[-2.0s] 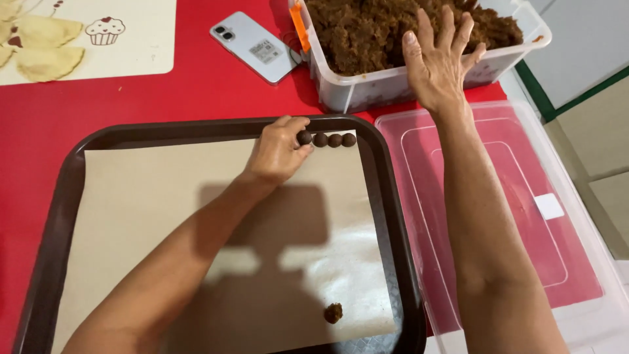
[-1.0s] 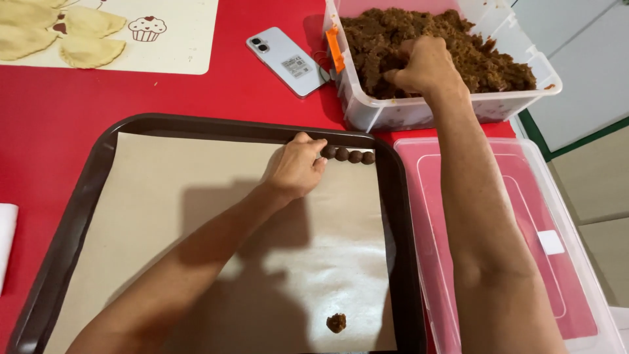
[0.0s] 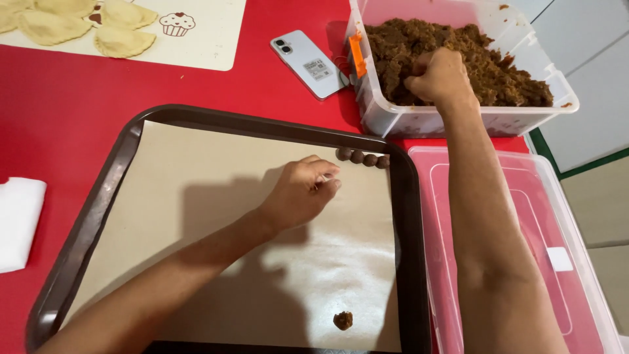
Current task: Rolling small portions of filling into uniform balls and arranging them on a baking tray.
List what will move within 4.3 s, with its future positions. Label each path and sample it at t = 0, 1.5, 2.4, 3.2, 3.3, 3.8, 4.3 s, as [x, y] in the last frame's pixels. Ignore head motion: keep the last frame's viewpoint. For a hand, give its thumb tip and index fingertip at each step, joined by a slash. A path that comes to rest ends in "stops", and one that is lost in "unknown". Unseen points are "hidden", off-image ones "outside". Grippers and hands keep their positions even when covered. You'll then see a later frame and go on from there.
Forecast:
small brown filling ball: hidden hidden hidden hidden [446, 72] [236, 236] [216, 271]
left hand: [334, 182]/[338, 174] [228, 201]/[261, 202] [247, 220]/[265, 224] [247, 219]/[266, 224] [244, 215]/[269, 221] [218, 210]/[265, 203] [191, 220]/[245, 199]
right hand: [413, 86]/[413, 83] [410, 61]/[404, 57] [426, 94]/[428, 94] [436, 78]/[438, 70] [439, 67]/[444, 62] [250, 238]/[238, 217] [217, 321]/[209, 289]

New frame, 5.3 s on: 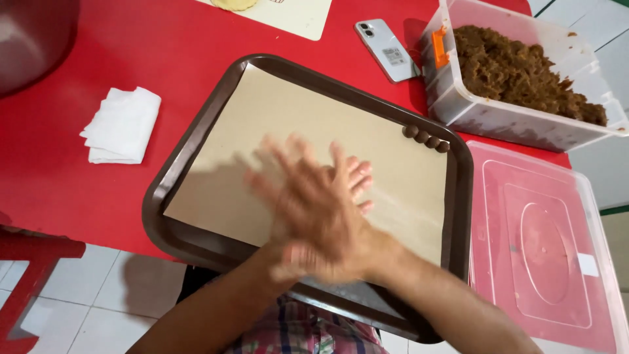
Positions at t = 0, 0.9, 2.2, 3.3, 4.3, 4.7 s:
small brown filling ball: hidden hidden [319, 208] [342, 179] [354, 179] [356, 178]
left hand: [320, 167]/[354, 157] [266, 223]/[263, 141] [311, 171]/[337, 182] [319, 159]/[340, 174] [332, 155]/[362, 160] [335, 158]/[357, 160]
right hand: [272, 272]/[250, 176] [375, 196]/[349, 125] [494, 94]/[485, 90] [497, 97]/[497, 100] [460, 102]/[453, 96] [376, 173]/[368, 163]

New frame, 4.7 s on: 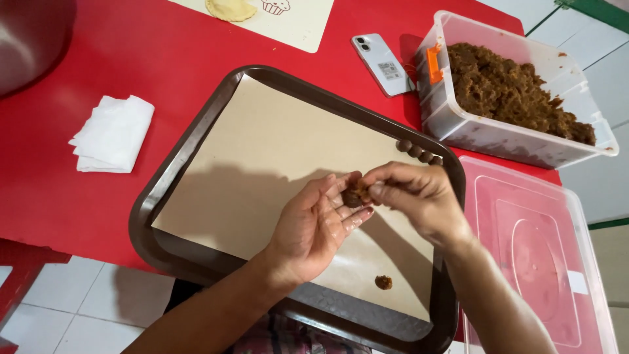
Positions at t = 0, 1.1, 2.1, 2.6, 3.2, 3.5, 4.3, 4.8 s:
small brown filling ball: [352, 197] [336, 208] [322, 228] [319, 232] [315, 237] [314, 240] [327, 206] [337, 200]
left hand: [331, 176]/[354, 178] [333, 178]/[354, 175] [309, 175]/[321, 203] [290, 176]/[311, 192] [307, 183]/[342, 169] [302, 174]/[360, 180] [301, 176]/[340, 187] [307, 171]/[350, 182]
right hand: [372, 192]/[365, 181] [349, 217]/[350, 198] [314, 209]/[283, 133] [292, 229]/[270, 157] [295, 218]/[296, 140] [398, 160]/[376, 97] [480, 99]/[482, 103] [478, 104]/[474, 102]

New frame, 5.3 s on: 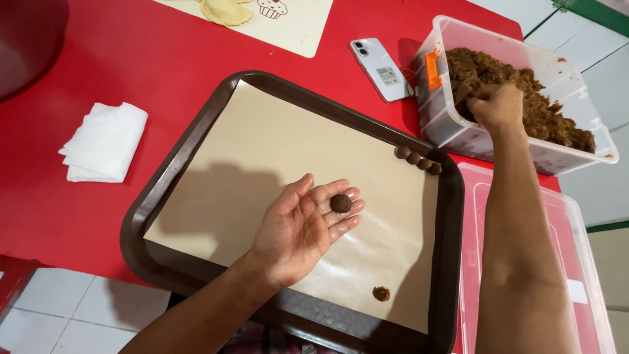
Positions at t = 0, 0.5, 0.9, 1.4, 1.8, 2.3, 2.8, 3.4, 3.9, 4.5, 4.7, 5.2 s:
small brown filling ball: [340, 204] [342, 202] [345, 206] [337, 218] [326, 229] [312, 245] hidden hidden [328, 250] hidden hidden hidden
left hand: [308, 176]/[351, 184] [311, 176]/[353, 182] [319, 183]/[349, 189] [337, 196]/[345, 192] [323, 192]/[348, 186] [281, 204]/[323, 174] [294, 215]/[310, 160] [300, 191]/[333, 188] [315, 195]/[363, 198] [299, 184]/[332, 169] [308, 187]/[345, 178] [316, 183]/[343, 178]
right hand: [478, 106]/[469, 101] [470, 99]/[460, 103] [371, 195]/[362, 188] [336, 218]/[333, 215] [302, 246]/[287, 160] [311, 251]/[288, 147] [301, 224]/[285, 147] [308, 220]/[286, 155] [310, 225]/[294, 139] [299, 260]/[280, 183] [318, 235]/[306, 167] [313, 219]/[296, 151]

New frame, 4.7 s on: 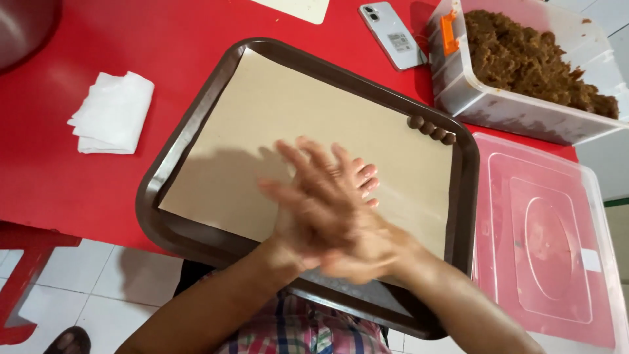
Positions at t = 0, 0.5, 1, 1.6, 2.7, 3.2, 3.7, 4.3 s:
left hand: [317, 156]/[355, 148] [325, 152]/[353, 147] [333, 159]/[374, 170] [328, 186]/[349, 154] [323, 217]/[318, 173] [319, 168]/[355, 145] [327, 154]/[352, 149] [324, 156]/[328, 170]
right hand: [329, 203]/[316, 134] [323, 187]/[305, 117] [389, 157]/[330, 92] [331, 184]/[313, 116] [313, 205]/[299, 125] [300, 263]/[266, 162] [321, 189]/[300, 116] [317, 251]/[279, 170]

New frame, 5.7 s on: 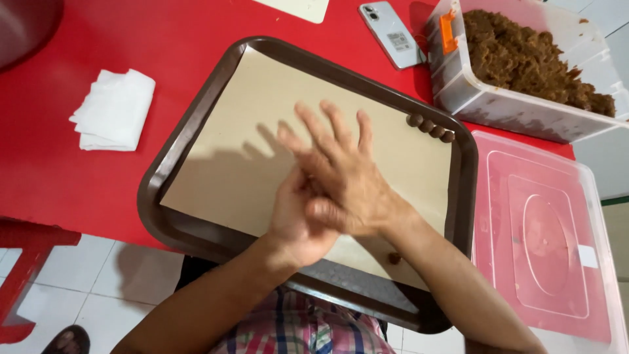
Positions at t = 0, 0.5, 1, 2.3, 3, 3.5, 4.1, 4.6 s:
small brown filling ball: hidden hidden [339, 208] [456, 147] [442, 161] [384, 213] [387, 224] [390, 221]
left hand: [308, 154]/[342, 136] [314, 152]/[353, 157] [320, 150]/[372, 154] [307, 177]/[339, 190] [358, 193]/[365, 197] [380, 205]/[381, 204] [385, 207]/[381, 216] [389, 210]/[387, 225]
right hand: [304, 217]/[281, 143] [309, 264]/[269, 176] [375, 209]/[367, 180] [482, 162]/[482, 146] [441, 169]/[442, 155] [396, 223]/[395, 199] [394, 225]/[391, 219] [400, 225]/[395, 219]

